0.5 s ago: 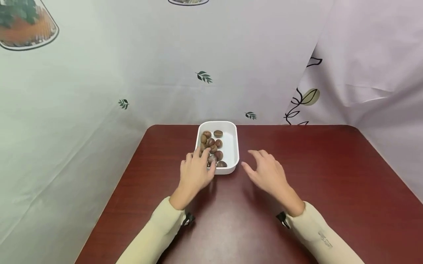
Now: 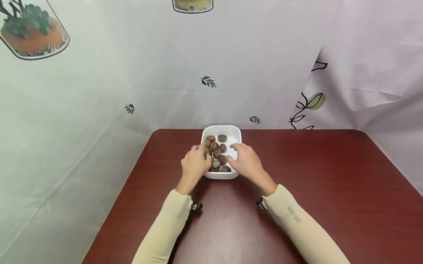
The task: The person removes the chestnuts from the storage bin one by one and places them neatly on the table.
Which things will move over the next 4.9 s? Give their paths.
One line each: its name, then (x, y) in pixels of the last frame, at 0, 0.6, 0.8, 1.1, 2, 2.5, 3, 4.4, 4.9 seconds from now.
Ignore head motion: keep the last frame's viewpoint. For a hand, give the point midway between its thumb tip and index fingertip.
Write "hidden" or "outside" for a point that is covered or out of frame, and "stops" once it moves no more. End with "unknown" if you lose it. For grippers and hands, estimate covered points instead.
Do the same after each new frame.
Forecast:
dark glossy chestnut: (217, 164) (217, 164) (217, 164) (217, 164) (214, 164) (215, 162) (218, 158) (253, 148) (253, 149)
right hand: (227, 152) (218, 161) (220, 166) (220, 168) (214, 166) (214, 166) (215, 162) (252, 148) (253, 150)

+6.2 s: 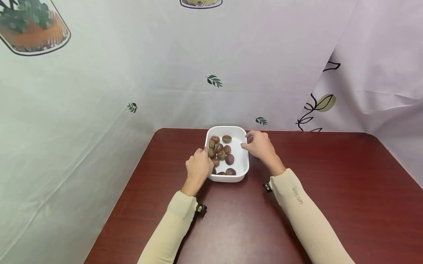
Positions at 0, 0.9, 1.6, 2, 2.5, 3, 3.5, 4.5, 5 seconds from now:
oval brown chestnut: (215, 162) (215, 162) (216, 161) (216, 161) (224, 154) (238, 147) (255, 143) (270, 150) (269, 151)
right hand: (242, 141) (214, 157) (211, 165) (213, 163) (221, 156) (236, 148) (254, 144) (270, 150) (270, 152)

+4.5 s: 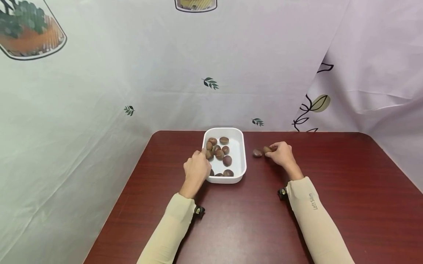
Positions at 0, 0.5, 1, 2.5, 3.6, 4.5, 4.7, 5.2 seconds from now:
right hand: (267, 151) (267, 153) (266, 153) (238, 143) (222, 155) (222, 165) (221, 164) (220, 159)

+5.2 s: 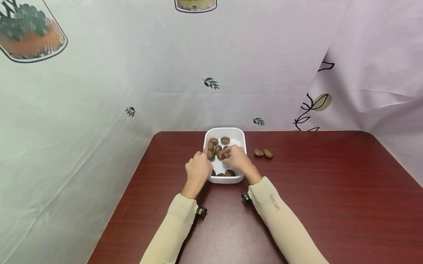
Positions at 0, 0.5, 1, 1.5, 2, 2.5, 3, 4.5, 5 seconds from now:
round reddish-brown chestnut: (227, 155) (233, 150) (258, 144) (274, 145) (277, 148) (280, 150) (279, 153) hidden (278, 155)
right hand: (221, 159) (228, 152) (252, 145) (268, 144) (276, 147) (279, 149) (279, 152) (269, 145) (242, 143)

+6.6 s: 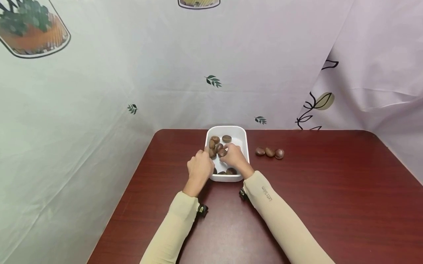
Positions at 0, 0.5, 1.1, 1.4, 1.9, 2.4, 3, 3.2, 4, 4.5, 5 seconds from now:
round brown chestnut: (223, 153) (222, 153) (222, 152) (224, 150) (236, 145) (253, 143) (272, 145) (280, 145) (291, 151) stops
right hand: (219, 155) (218, 156) (219, 156) (221, 152) (234, 146) (251, 144) (272, 146) (280, 146) (291, 153) stops

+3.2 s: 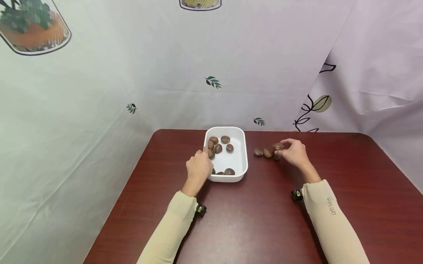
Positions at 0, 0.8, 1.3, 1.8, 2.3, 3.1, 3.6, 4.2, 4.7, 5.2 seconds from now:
round brown chestnut: (278, 147) (289, 152) stops
right hand: (278, 148) (289, 154) (289, 155) (291, 153) (277, 147) (228, 155) (224, 164) (224, 168) (222, 172) (220, 175)

